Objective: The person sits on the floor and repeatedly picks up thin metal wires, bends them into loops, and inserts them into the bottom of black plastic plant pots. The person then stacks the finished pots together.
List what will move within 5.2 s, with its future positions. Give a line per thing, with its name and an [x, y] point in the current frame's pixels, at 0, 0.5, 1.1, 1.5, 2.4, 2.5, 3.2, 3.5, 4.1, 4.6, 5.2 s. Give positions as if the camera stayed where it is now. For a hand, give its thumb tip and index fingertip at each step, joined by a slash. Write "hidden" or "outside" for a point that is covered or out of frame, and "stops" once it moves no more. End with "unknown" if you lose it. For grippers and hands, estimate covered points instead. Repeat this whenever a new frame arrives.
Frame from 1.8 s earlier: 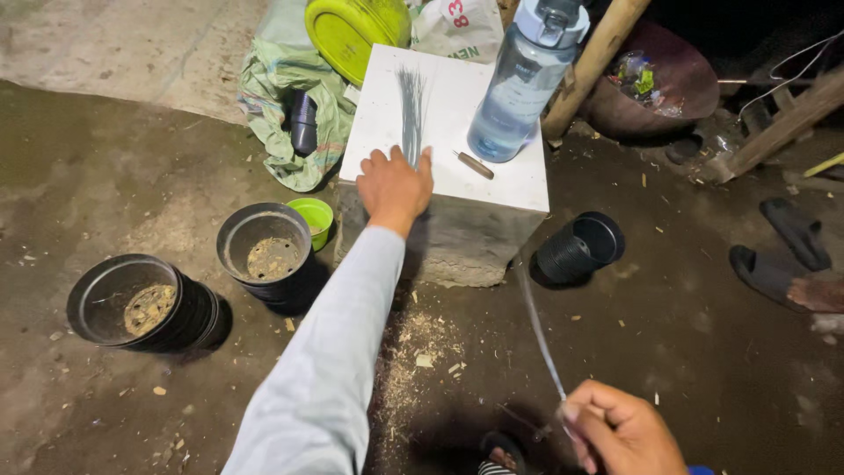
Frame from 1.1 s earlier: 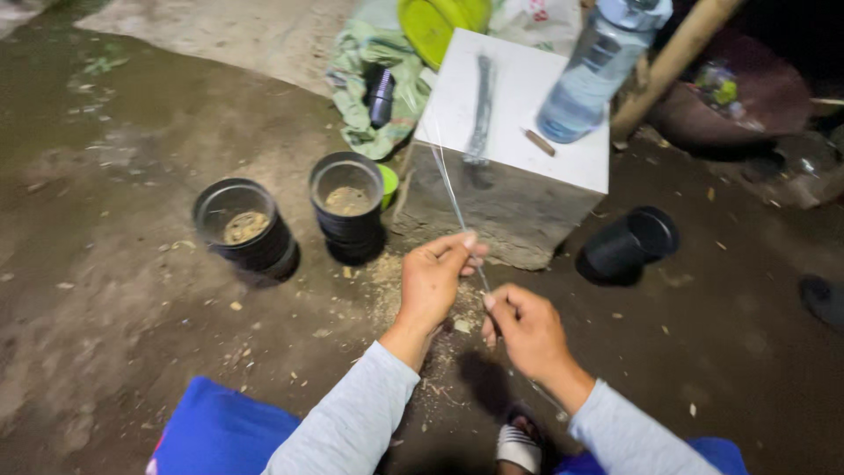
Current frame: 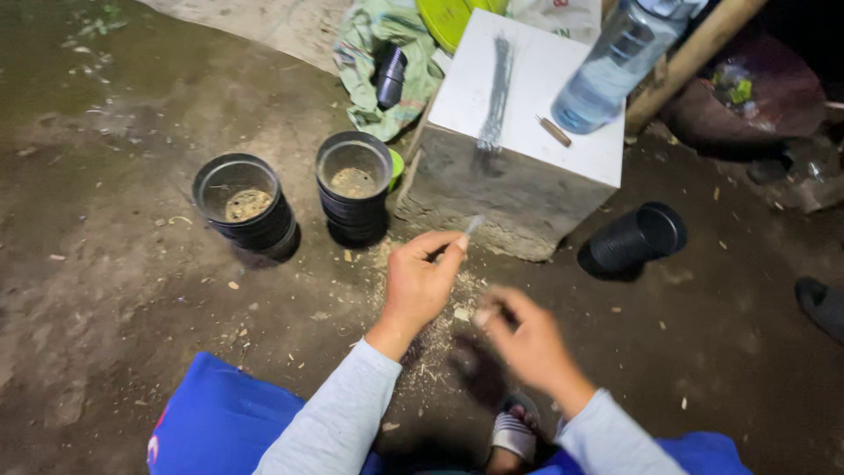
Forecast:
thin wire hanger with hook: [456, 241] [425, 298] [495, 301] [488, 296] [467, 304] [468, 306] [472, 332] [473, 333] [478, 329] [480, 327] [460, 329]
left hand: [461, 242]/[463, 237] [504, 300]/[508, 288] [511, 305]/[516, 295] [492, 300]/[493, 292] [442, 258]/[443, 243] [445, 263]/[446, 250] [478, 291]/[482, 279] [480, 296]/[484, 282] [481, 296]/[484, 284] [481, 297]/[485, 290] [472, 290]/[478, 273]
right hand: [482, 317]/[485, 295] [520, 298]/[521, 280] [517, 300]/[525, 300] [558, 269]/[561, 261] [486, 328]/[477, 332] [483, 333]/[473, 334] [485, 317]/[481, 316] [483, 318]/[482, 322] [492, 320]/[490, 324] [485, 311]/[482, 316] [493, 311]/[493, 313]

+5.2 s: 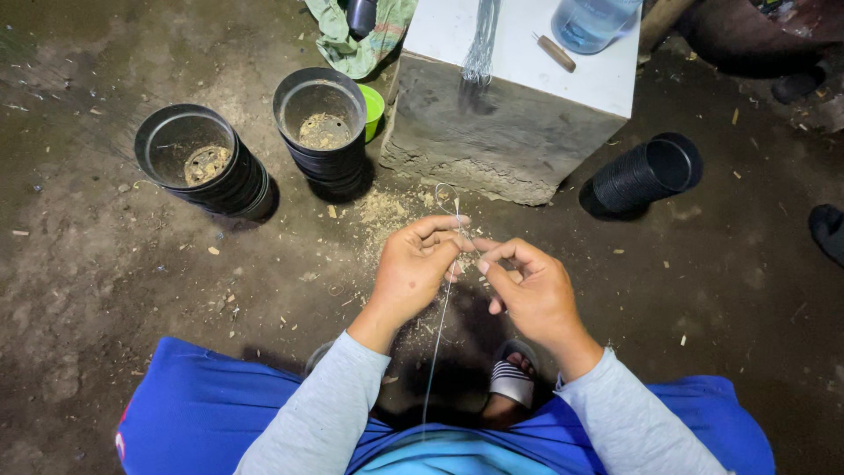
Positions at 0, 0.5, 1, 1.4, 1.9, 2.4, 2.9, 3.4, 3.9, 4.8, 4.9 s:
thin wire hanger with hook: [448, 288] [470, 293] [469, 271] [457, 280] [439, 253] [457, 250] [487, 230] [517, 150] [684, 121] [548, 140] [546, 140]
black plastic plant pot: [320, 115] [320, 115] [320, 115] [320, 115] [320, 115] [320, 115] [320, 115] [305, 94] [417, 223] [485, 324] [487, 324]
left hand: [460, 243]/[467, 221] [466, 243]/[477, 223] [465, 244]/[461, 239] [453, 232]/[446, 237] [391, 201]/[384, 195] [415, 203]/[413, 196] [335, 137]/[321, 121] [314, 112]/[322, 111] [387, 216]/[389, 200] [491, 308]/[484, 304] [489, 307]/[485, 302]
right hand: [485, 265]/[485, 268] [477, 271]/[470, 265] [483, 266]/[476, 262] [488, 255]/[494, 230] [467, 299]/[479, 300] [506, 285]/[498, 282] [477, 295]/[470, 290] [486, 281]/[480, 271] [556, 239]/[559, 221] [516, 251]/[518, 235] [518, 249]/[520, 232]

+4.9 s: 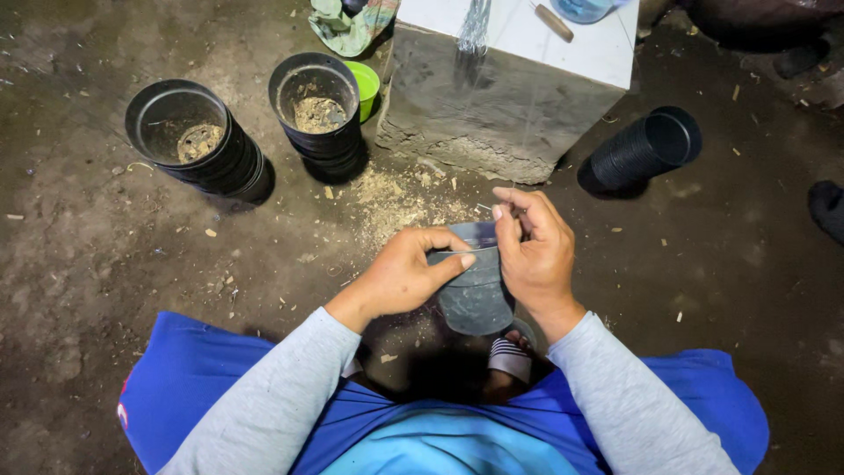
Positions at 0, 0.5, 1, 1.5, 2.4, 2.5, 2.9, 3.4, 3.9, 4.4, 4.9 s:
thin wire hanger with hook: [522, 103] [472, 110] [468, 111] [450, 102] [467, 85] [475, 119] [464, 138] [423, 140] [440, 136] [459, 147] [457, 132]
black plastic plant pot: [472, 281] [452, 253] [444, 248] [431, 254] [434, 265] [439, 254] [439, 259] [434, 264] [429, 264] [425, 272] [429, 291]
left hand: [472, 263]/[470, 260] [442, 236]/[452, 230] [440, 238]/[444, 228] [443, 246]/[446, 235] [450, 256]/[451, 248] [450, 257]/[451, 253] [447, 270]/[447, 267] [450, 258]/[446, 251] [445, 252]/[447, 255] [450, 265]/[451, 261] [447, 265]/[445, 259]
right hand: [498, 208]/[500, 191] [465, 230]/[468, 213] [462, 234]/[465, 215] [452, 243]/[454, 223] [457, 261]/[458, 253] [458, 264]/[461, 257] [455, 271]/[461, 263] [462, 268]/[460, 248] [459, 270]/[457, 263] [446, 273]/[463, 270] [451, 290]/[451, 286]

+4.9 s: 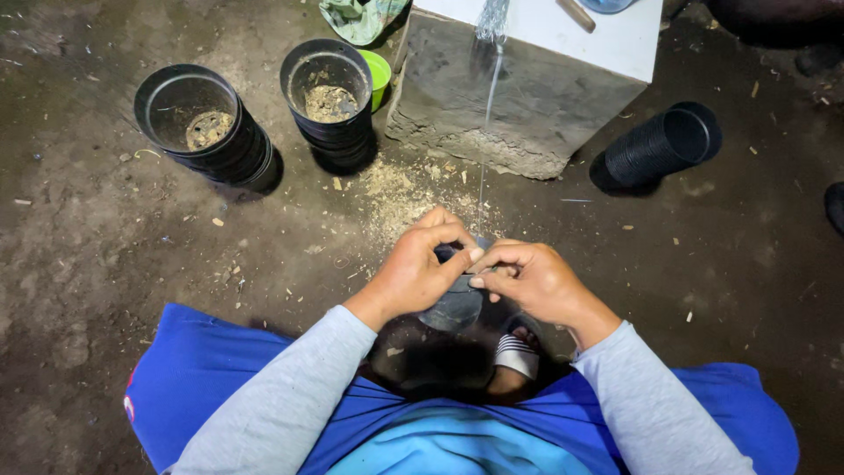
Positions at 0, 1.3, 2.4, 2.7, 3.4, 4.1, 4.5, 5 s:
thin wire hanger with hook: [488, 116] [460, 77] [466, 120] [459, 123] [444, 117] [439, 120] [450, 114] [468, 103]
black plastic plant pot: [452, 284] [426, 262] [483, 284] [485, 287] [475, 263] [475, 264] [462, 241] [440, 203]
left hand: [474, 258]/[472, 251] [404, 180]/[407, 185] [486, 267]/[485, 263] [483, 271]/[495, 256] [469, 240]/[475, 233] [465, 238]/[473, 227] [466, 237]/[462, 223] [472, 250]/[471, 238]
right hand: [475, 283]/[475, 279] [548, 211]/[545, 207] [524, 209]/[525, 209] [522, 205]/[522, 206] [509, 226]/[507, 228] [503, 233]/[498, 234] [500, 237]/[497, 231] [495, 244]/[496, 241]

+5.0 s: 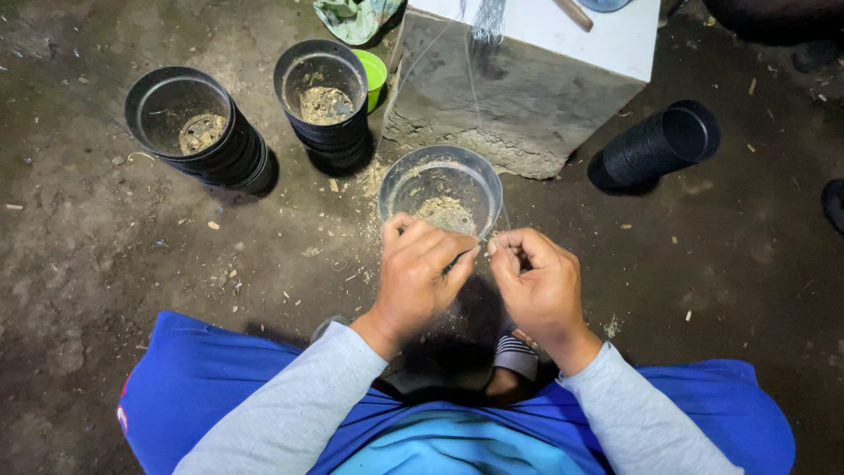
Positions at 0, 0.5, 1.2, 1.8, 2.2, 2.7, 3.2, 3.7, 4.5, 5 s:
thin wire hanger with hook: [468, 106] [466, 107] [471, 112] [478, 121] [481, 120] [512, 121] [490, 119] [481, 126] [459, 128] [470, 119]
black plastic plant pot: [440, 208] [439, 217] [442, 225] [447, 242] [450, 238] [457, 224] [453, 243] [459, 280] [447, 266] [454, 281]
left hand: [473, 256]/[472, 244] [474, 260]/[474, 251] [474, 251]/[470, 240] [466, 258]/[466, 247] [466, 259]/[468, 249] [470, 272]/[466, 261] [471, 262]/[467, 259] [475, 263]/[478, 235] [480, 254]/[482, 248] [477, 260]/[478, 253]
right hand: [497, 249]/[498, 245] [489, 251]/[492, 250] [490, 251]/[493, 247] [484, 255]/[484, 247] [484, 254]/[492, 237] [482, 266]/[487, 257] [481, 267]/[485, 249] [487, 253]/[486, 255] [473, 261]/[491, 261] [479, 288]/[480, 271]

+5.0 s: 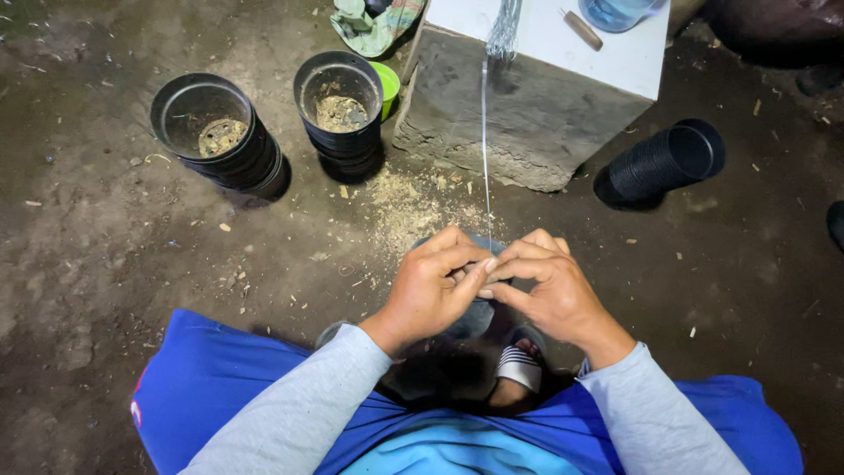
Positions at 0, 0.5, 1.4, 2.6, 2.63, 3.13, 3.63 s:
thin wire hanger with hook: [484, 132] [468, 121] [112, 23] [44, 6] [45, 6] [15, 2] [53, 28]
black plastic plant pot: [464, 288] [464, 286] [224, 58] [233, 101] [233, 102] [220, 106] [222, 114]
left hand: [487, 268]/[488, 261] [468, 259]/[468, 255] outside outside outside [61, 22]/[70, 41] [107, 28]/[103, 55]
right hand: [488, 296]/[489, 279] [485, 317]/[483, 268] [235, 119]/[203, 108] [203, 139]/[204, 133] [202, 139]/[202, 133] [200, 137]/[194, 115] [315, 198]/[292, 167]

